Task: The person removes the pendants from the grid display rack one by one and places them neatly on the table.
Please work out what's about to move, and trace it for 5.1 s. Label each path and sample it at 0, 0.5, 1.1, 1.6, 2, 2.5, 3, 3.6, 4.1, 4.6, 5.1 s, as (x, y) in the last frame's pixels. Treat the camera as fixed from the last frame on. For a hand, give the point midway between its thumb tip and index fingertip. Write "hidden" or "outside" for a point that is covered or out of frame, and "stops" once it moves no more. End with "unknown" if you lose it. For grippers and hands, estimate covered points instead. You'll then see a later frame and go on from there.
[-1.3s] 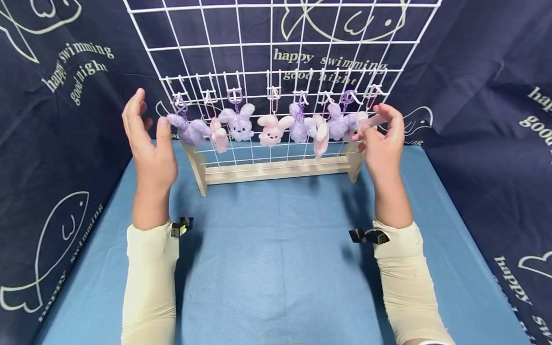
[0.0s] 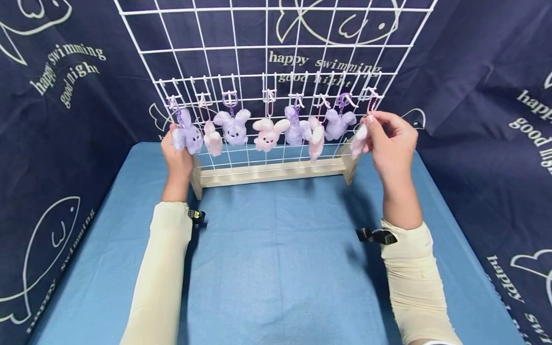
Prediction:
pink plush bunny pendant: (360, 140) (367, 147) (352, 175) (345, 194) (343, 211) (342, 228) stops
purple plush bunny pendant: (337, 126) (337, 126) (337, 126) (337, 126) (337, 126) (337, 126) (337, 126) (337, 126) (339, 131) (347, 126) (359, 123)
right hand: (373, 114) (377, 115) (357, 141) (343, 167) (337, 191) (338, 209) (335, 204) (339, 146) (347, 138) (361, 135) (373, 134)

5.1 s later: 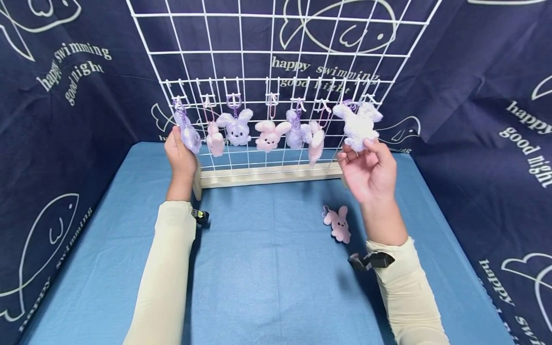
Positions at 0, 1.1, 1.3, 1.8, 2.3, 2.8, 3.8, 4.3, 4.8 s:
purple plush bunny pendant: (359, 127) (355, 148) (347, 155) (336, 171) (320, 194) (312, 211) (311, 210) (310, 211) (311, 223)
right hand: (372, 138) (361, 139) (349, 151) (330, 171) (319, 196) (315, 212) (310, 212) (311, 218) (316, 229)

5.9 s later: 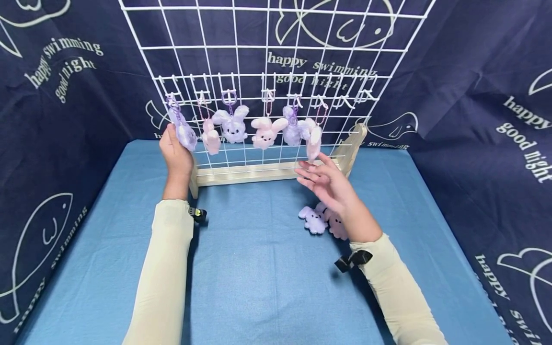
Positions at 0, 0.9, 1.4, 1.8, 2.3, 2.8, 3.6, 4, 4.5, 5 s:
pink plush bunny pendant: (313, 139) (315, 149) (319, 159) (313, 170) (305, 173) (301, 180) (293, 195) (292, 205) (294, 214) (295, 216)
right hand: (316, 159) (326, 148) (327, 152) (317, 164) (313, 166) (310, 173) (304, 190) (301, 193) (299, 200) (300, 203)

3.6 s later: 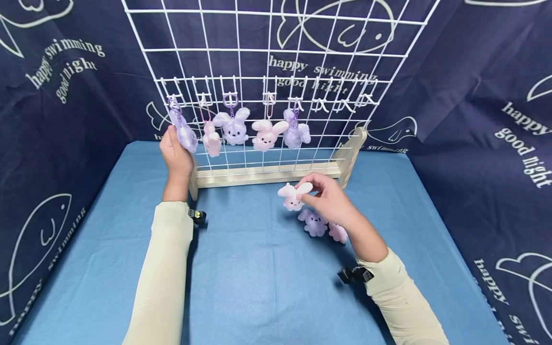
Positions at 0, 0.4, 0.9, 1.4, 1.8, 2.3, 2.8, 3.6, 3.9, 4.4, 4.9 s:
pink plush bunny pendant: (293, 197) (292, 207) (294, 217) stops
right hand: (303, 192) (301, 196) (299, 203) (299, 205) (300, 207) (302, 204) (301, 183) (304, 157) stops

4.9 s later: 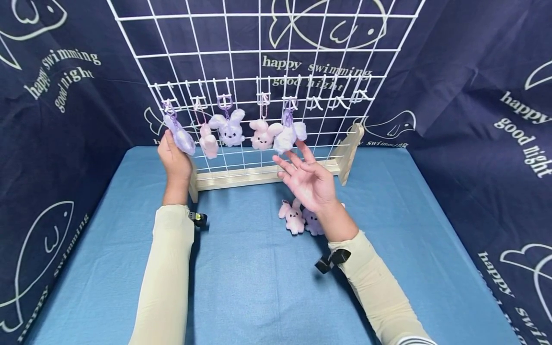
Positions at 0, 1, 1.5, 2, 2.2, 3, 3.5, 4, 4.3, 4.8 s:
purple plush bunny pendant: (287, 137) (292, 143) (294, 146) (292, 152) (291, 152) (285, 166) (283, 186) (280, 195) (279, 202) (273, 208)
right hand: (302, 152) (301, 151) (298, 149) (297, 157) (298, 155) (292, 170) (282, 191) (279, 199) (277, 204) (272, 208)

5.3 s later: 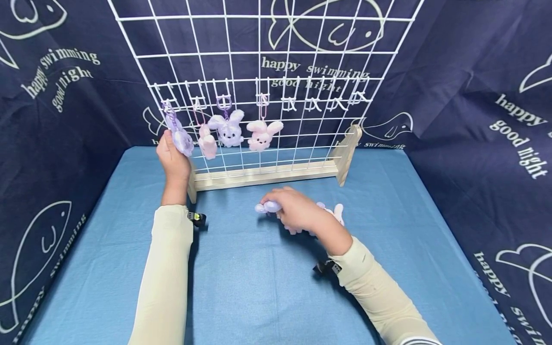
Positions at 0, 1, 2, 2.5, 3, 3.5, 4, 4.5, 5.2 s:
purple plush bunny pendant: (269, 207) (267, 214) (270, 219) stops
right hand: (276, 208) (272, 214) (274, 221) (267, 210) (276, 159) (280, 151) (280, 139) stops

